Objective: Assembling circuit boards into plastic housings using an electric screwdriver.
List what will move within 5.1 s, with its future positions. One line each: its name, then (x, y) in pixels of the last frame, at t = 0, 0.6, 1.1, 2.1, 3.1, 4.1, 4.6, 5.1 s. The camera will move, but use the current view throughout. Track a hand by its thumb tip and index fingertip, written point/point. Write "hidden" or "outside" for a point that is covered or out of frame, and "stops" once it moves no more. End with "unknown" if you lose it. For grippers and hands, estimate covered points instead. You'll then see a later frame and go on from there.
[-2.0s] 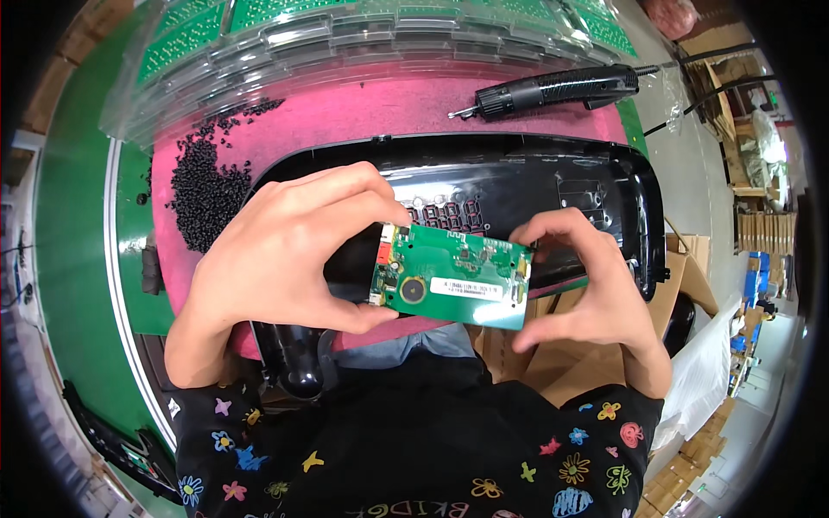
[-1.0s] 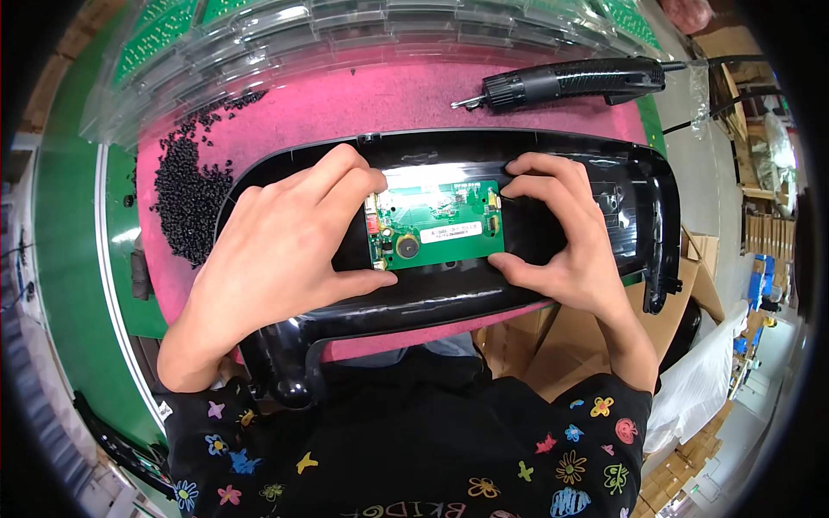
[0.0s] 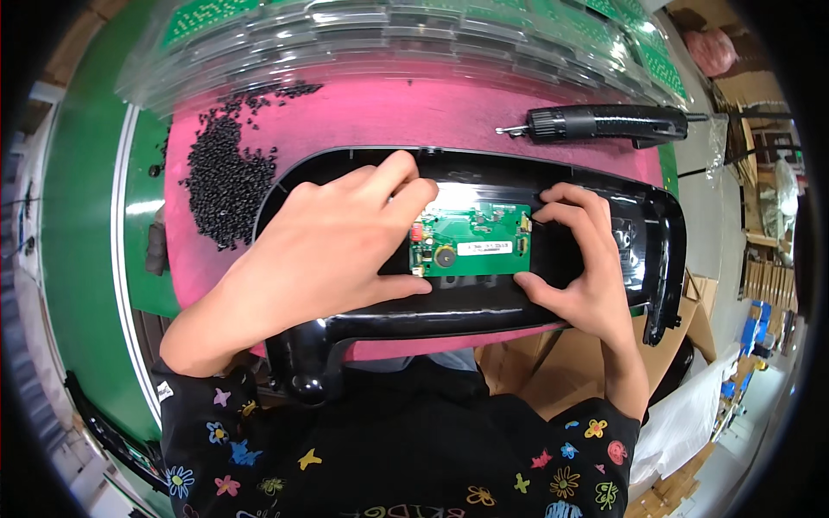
black electric screwdriver: (604, 123) (604, 123) (604, 123) (730, 299) (698, 288) (653, 223) (647, 375) (592, 448)
left hand: (407, 275)/(423, 198) (425, 255)/(410, 173) (274, 154)/(271, 140) (422, 224)/(417, 203) (420, 225)/(428, 210) (421, 257)/(405, 242) (439, 265)/(436, 240) (445, 313)/(443, 285)
right hand: (529, 276)/(543, 219) (599, 387)/(586, 382) (677, 190)/(681, 148) unknown

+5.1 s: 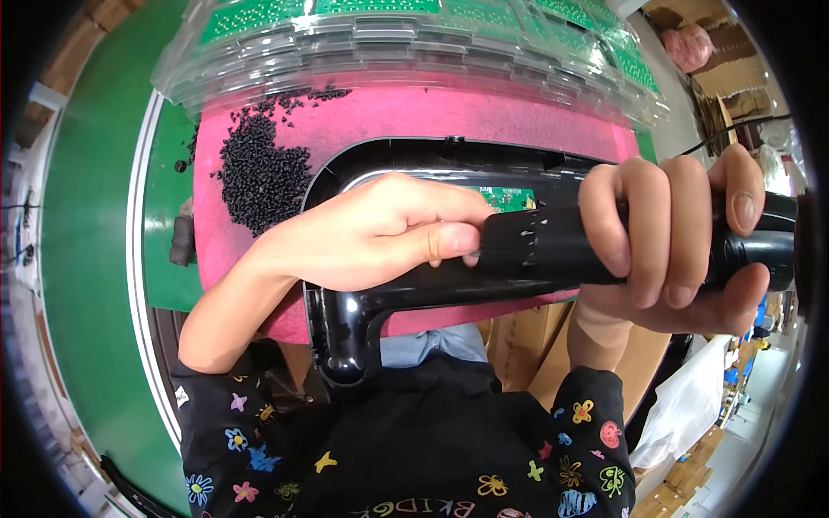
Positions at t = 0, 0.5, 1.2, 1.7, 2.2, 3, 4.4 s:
black electric screwdriver: (635, 242) (629, 208) (597, 132) (633, 233) (630, 242) (599, 226) (627, 236)
left hand: (484, 263)/(475, 249) (427, 133)/(437, 131) (450, 176)/(441, 165) (457, 220)/(452, 197) (451, 232)/(452, 217) (442, 217)/(456, 199) (463, 243)/(466, 217)
right hand: (759, 308)/(751, 220) (688, 224)/(653, 138) (512, 144)/(509, 96) (725, 285)/(703, 182) (693, 292)/(669, 189) (561, 237)/(557, 165) (732, 259)/(717, 193)

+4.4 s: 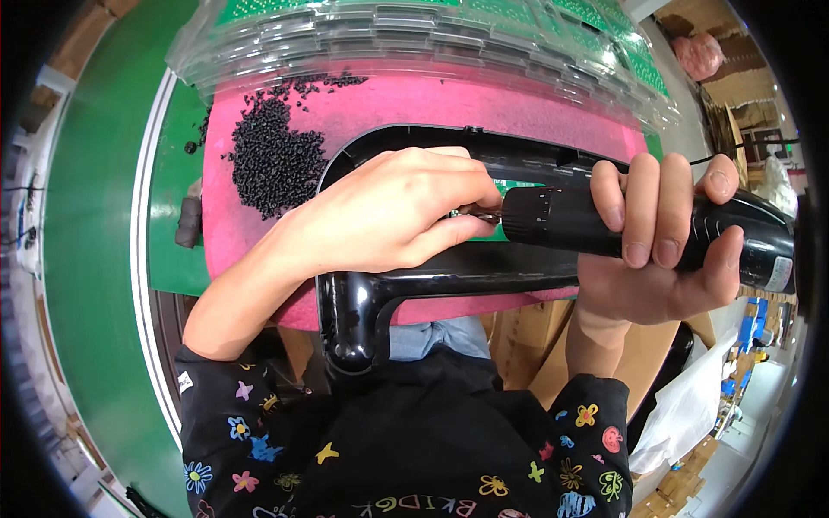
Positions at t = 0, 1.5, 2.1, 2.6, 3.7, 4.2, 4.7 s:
green circuit board: (496, 214) (496, 214) (496, 214) (496, 214) (496, 214) (496, 214) (502, 235)
black plastic housing: (495, 220) (495, 220) (495, 220) (495, 220) (495, 220) (499, 236) (530, 245)
black electric screwdriver: (641, 228) (642, 285) (675, 246) (666, 239) (664, 212) (634, 156) (615, 124)
left hand: (475, 232)/(479, 206) (457, 250)/(461, 243) (458, 211)/(481, 172) (448, 221)/(471, 175) (440, 138)/(455, 121) (426, 162)/(425, 140) (421, 177)/(405, 164)
right hand: (740, 254)/(727, 189) (704, 378)/(726, 278) (709, 260)/(698, 193) (664, 231)/(665, 181) (649, 219)/(643, 174) (664, 112)/(651, 116) (765, 261)/(743, 271)

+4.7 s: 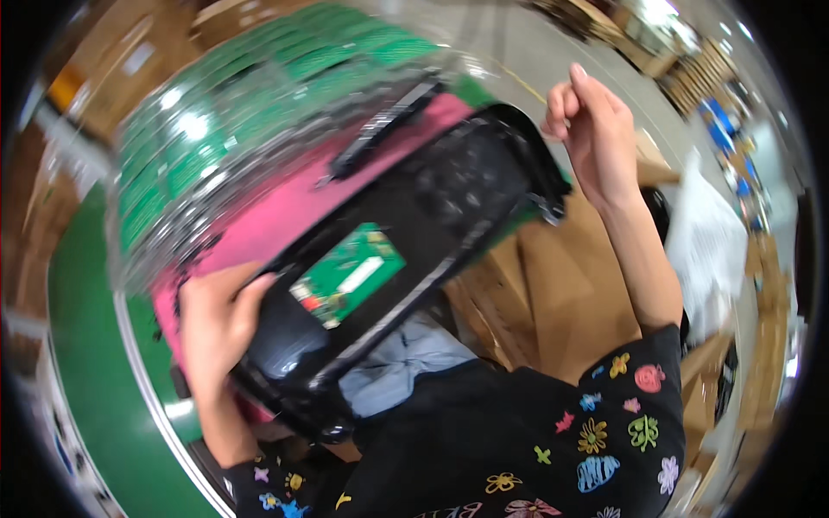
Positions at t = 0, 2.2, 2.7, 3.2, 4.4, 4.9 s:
green circuit board: (347, 275) hidden (174, 510) stops
black plastic housing: (369, 265) hidden (163, 507) stops
black plastic housing: hidden (622, 213) (443, 248) (411, 261) stops
left hand: (264, 281)/(255, 279) (84, 319)/(80, 314) (332, 249)/(327, 203) (264, 259)/(268, 246) (302, 252)/(310, 217) (297, 255)/(308, 222)
right hand: (576, 70)/(567, 104) (612, 249)/(627, 249) (466, 309)/(482, 293) (545, 268)/(561, 261) (535, 238)/(511, 237) (551, 258)/(541, 247)

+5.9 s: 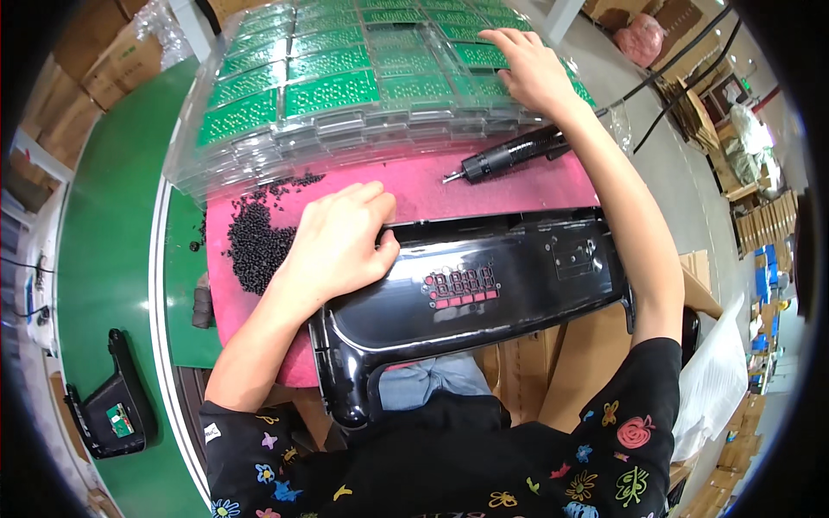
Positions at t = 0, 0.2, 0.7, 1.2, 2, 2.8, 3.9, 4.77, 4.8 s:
black electric screwdriver: (521, 152) (521, 152) (521, 152) (521, 152) (521, 152) (521, 152) (521, 152) (501, 122) (503, 121)
green circuit board: (482, 56) (482, 56) (482, 50) (500, 168) (471, 316) (448, 281) (451, 276) (441, 273) (441, 273)
left hand: (385, 234)/(375, 217) (381, 237)/(375, 222) (383, 232)/(378, 216) (438, 256)/(417, 144) (399, 331)/(438, 275) (390, 307)/(399, 252) (402, 301)/(406, 246) (290, 215)/(288, 209) (294, 210)/(292, 205)
right hand: (506, 65)/(482, 31) (504, 66)/(465, 26) (509, 65)/(484, 10) (463, 232)/(508, 70) (520, 345)/(521, 297) (498, 298)/(497, 253) (507, 297)/(499, 241) (501, 92)/(487, 88) (501, 91)/(483, 87)

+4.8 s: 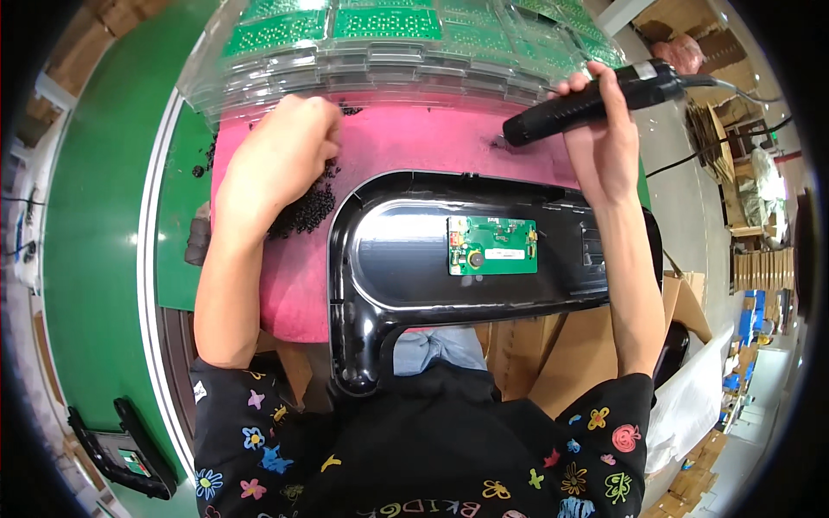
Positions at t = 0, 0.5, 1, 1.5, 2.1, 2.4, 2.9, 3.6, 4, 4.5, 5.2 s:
black electric screwdriver: (589, 104) (638, 185) (657, 238) (642, 257) (668, 250) (656, 240) (651, 242) (643, 290) (642, 297) (656, 252) (641, 227)
left hand: (330, 144)/(328, 138) (474, 177)/(480, 162) (481, 187)/(475, 190) (471, 225)/(485, 209) (475, 228)/(456, 213) (471, 254)/(460, 237) (468, 284)/(473, 256) (484, 274)/(474, 251) (486, 272)/(483, 251) (484, 269)/(475, 241) (466, 264)/(456, 246)
right hand: (610, 77)/(586, 64) (721, 183)/(691, 133) (757, 296)/(754, 220) (745, 312)/(743, 237) (708, 264)/(701, 210) (675, 234)/(673, 191) (655, 236)/(660, 189) (707, 341)/(719, 274) (699, 361)/(721, 289) (684, 257)/(682, 200) (655, 227)/(643, 181)

